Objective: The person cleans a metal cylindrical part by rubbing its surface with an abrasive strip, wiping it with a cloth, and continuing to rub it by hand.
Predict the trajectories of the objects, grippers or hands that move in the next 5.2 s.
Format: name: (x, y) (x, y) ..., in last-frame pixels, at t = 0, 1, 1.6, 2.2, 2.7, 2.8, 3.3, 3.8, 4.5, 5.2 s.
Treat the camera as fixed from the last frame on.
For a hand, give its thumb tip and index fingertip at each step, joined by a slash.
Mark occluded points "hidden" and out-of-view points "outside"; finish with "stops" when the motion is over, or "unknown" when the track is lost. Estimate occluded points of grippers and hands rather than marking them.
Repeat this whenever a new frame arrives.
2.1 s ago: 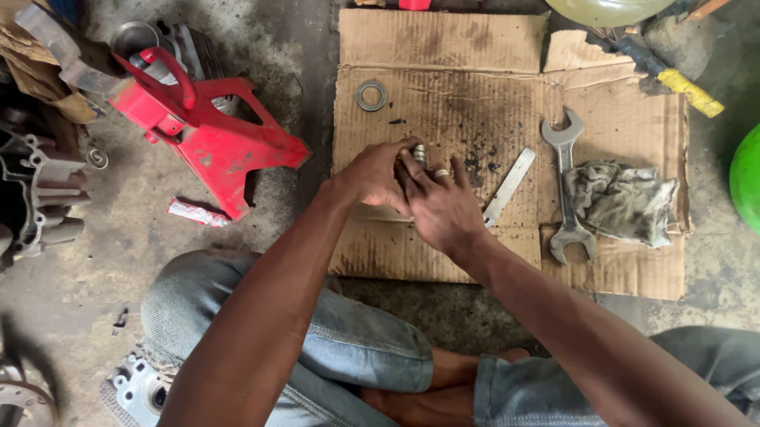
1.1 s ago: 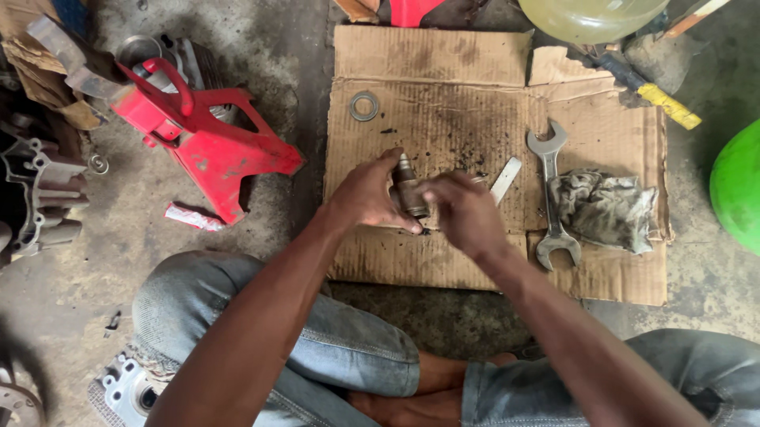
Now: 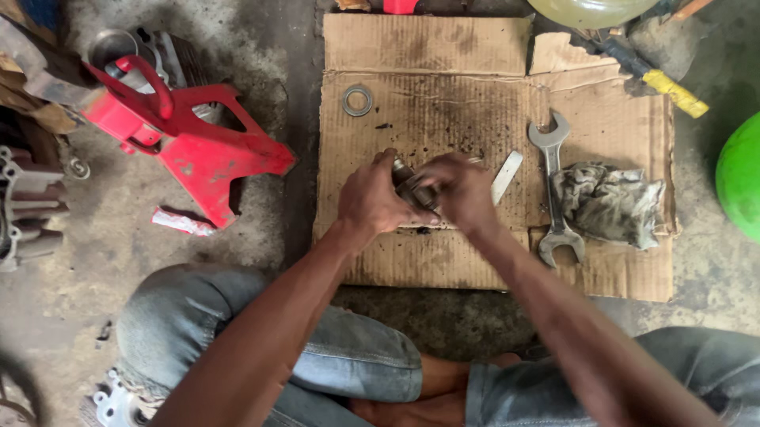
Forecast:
dark abrasive strip: (423, 190) (412, 195) (446, 157) (440, 163) (436, 161) (434, 161) (441, 151) (439, 159) (412, 198) (409, 200)
left hand: (439, 223)/(391, 150) (435, 228)/(395, 168) (439, 222)/(391, 152) (433, 154)/(439, 139) (441, 155)/(437, 148) (439, 154)/(430, 147) (438, 157)/(439, 138) (439, 163)/(417, 150) (418, 236)/(406, 162) (419, 237)/(402, 164)
right hand: (434, 169)/(419, 175) (421, 182)/(407, 185) (453, 162)/(451, 141) (448, 159)/(442, 150) (447, 158)/(439, 134) (446, 156)/(436, 135) (455, 150)/(440, 142) (459, 158)/(445, 149) (422, 224)/(402, 176) (457, 247)/(406, 184)

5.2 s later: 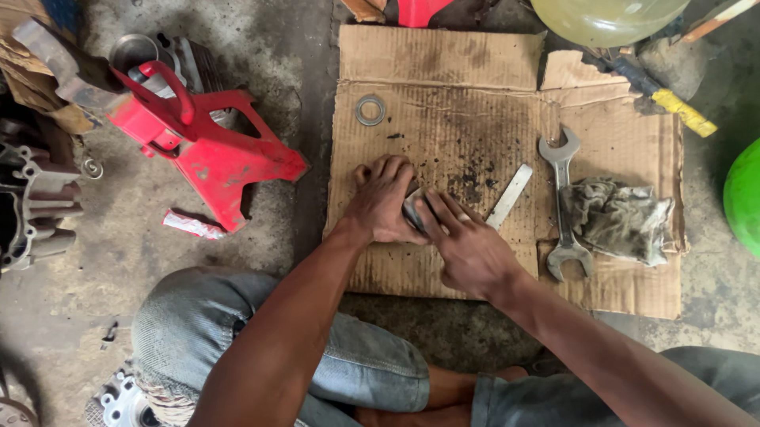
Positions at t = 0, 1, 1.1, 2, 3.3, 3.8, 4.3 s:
metal cylindrical part: (414, 206) (409, 219) (410, 214) (411, 215) (407, 219) stops
left hand: (424, 246)/(409, 173) (411, 257)/(414, 177) (412, 254)/(413, 175) (414, 250)/(413, 183) (403, 242)/(416, 177) (403, 244)/(420, 173) (411, 245)/(417, 167)
right hand: (463, 256)/(414, 193) (450, 249)/(409, 208) (467, 259)/(406, 208) (459, 249)/(403, 206) (432, 247)/(401, 202) (421, 242)/(396, 197) (441, 254)/(408, 203)

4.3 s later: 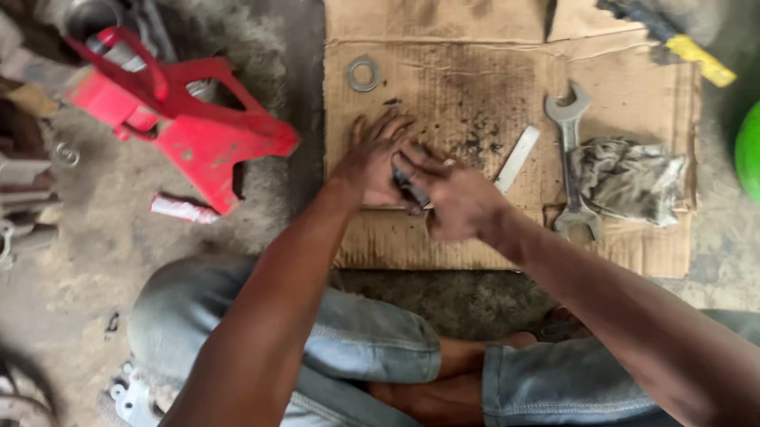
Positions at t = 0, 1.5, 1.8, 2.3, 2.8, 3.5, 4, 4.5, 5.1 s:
metal cylindrical part: (408, 184) (415, 176) (417, 176) (419, 175) (428, 178) (435, 168) (421, 158) stops
dark abrasive strip: (411, 178) (418, 167) (420, 177) (425, 174) (436, 179) (469, 156) (423, 167) (413, 156) (411, 155)
left hand: (415, 212)/(421, 126) (416, 205)/(424, 124) (419, 210)/(421, 122) (423, 205)/(421, 119) (422, 209)/(421, 132) (439, 210)/(424, 133) (438, 203)/(406, 111) (422, 205)/(404, 114) (423, 206)/(413, 109)
right hand: (448, 222)/(412, 168) (434, 215)/(431, 143) (435, 228)/(439, 157) (440, 245)/(441, 166) (466, 246)/(464, 159) (496, 180)/(463, 154) (465, 212)/(432, 158) (455, 220)/(420, 149) (460, 215)/(416, 150)

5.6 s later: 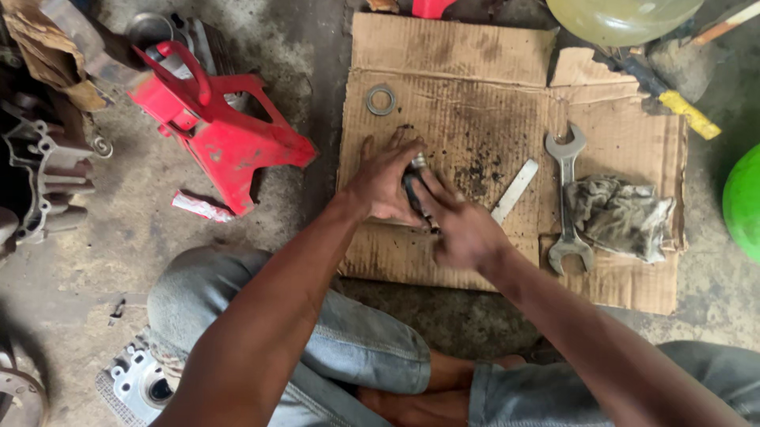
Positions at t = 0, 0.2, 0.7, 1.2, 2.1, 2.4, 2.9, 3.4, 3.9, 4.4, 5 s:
dark abrasive strip: (413, 181) (426, 199) (419, 183) (417, 185) (432, 189) (425, 180) (428, 171) (432, 178) (426, 166) (442, 196) (443, 194)
left hand: (419, 232)/(417, 145) (421, 231)/(417, 141) (416, 228)/(421, 144) (417, 233)/(427, 141) (417, 220)/(418, 150) (420, 218)/(416, 138) (430, 223)/(412, 141) (427, 226)/(414, 147) (431, 228)/(416, 147) stops
right hand: (454, 235)/(420, 182) (456, 259)/(421, 194) (443, 247)/(419, 180) (444, 239)/(412, 185) (424, 199)/(441, 189) (414, 197)/(436, 181) (422, 180)/(435, 182) (422, 187)/(442, 190) (419, 174)/(437, 173) (434, 202)/(452, 198) (434, 195)/(445, 201)

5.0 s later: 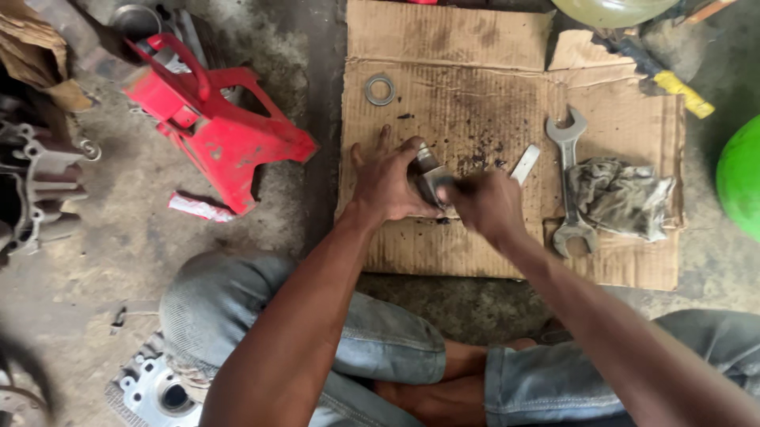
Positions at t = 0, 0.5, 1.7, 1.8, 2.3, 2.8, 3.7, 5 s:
dark abrasive strip: (449, 187) (441, 160) (432, 165) (430, 168) (434, 164) (438, 183) (445, 178) (435, 164)
right hand: (440, 189)/(450, 194) (437, 164)/(450, 162) (433, 181)/(442, 177) (431, 184)/(441, 164) (431, 175)/(446, 177) (436, 194)/(449, 185) (445, 183)/(452, 194) (440, 175)/(445, 175)

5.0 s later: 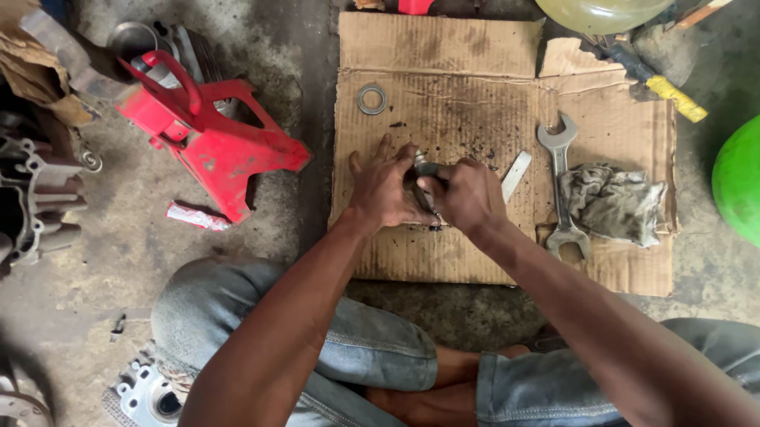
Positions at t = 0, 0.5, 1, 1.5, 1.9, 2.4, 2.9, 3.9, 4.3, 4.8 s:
metal cylindrical part: (425, 185) (430, 182) (428, 181) (422, 184) (418, 173) (423, 174) (421, 177) (418, 163) stops
dark abrasive strip: (429, 172) (435, 190) (432, 174) (433, 185) (419, 182) (430, 183) (425, 169) (423, 173) (422, 161) (427, 168)
left hand: (434, 231)/(412, 146) (434, 224)/(415, 146) (436, 228)/(420, 142) (426, 223)/(424, 156) (421, 222)/(406, 142) (425, 222)/(413, 141) (430, 223)/(419, 145) (422, 209)/(406, 133) (422, 207)/(409, 135) (423, 202)/(403, 135)
right hand: (434, 183)/(438, 182) (433, 202)/(442, 194) (430, 188)/(438, 164) (439, 198)/(438, 185) (425, 199)/(423, 186) (426, 192)/(428, 196) (424, 183)/(423, 172) (428, 193)/(433, 163) (418, 169)/(427, 161) (420, 175)/(433, 155)

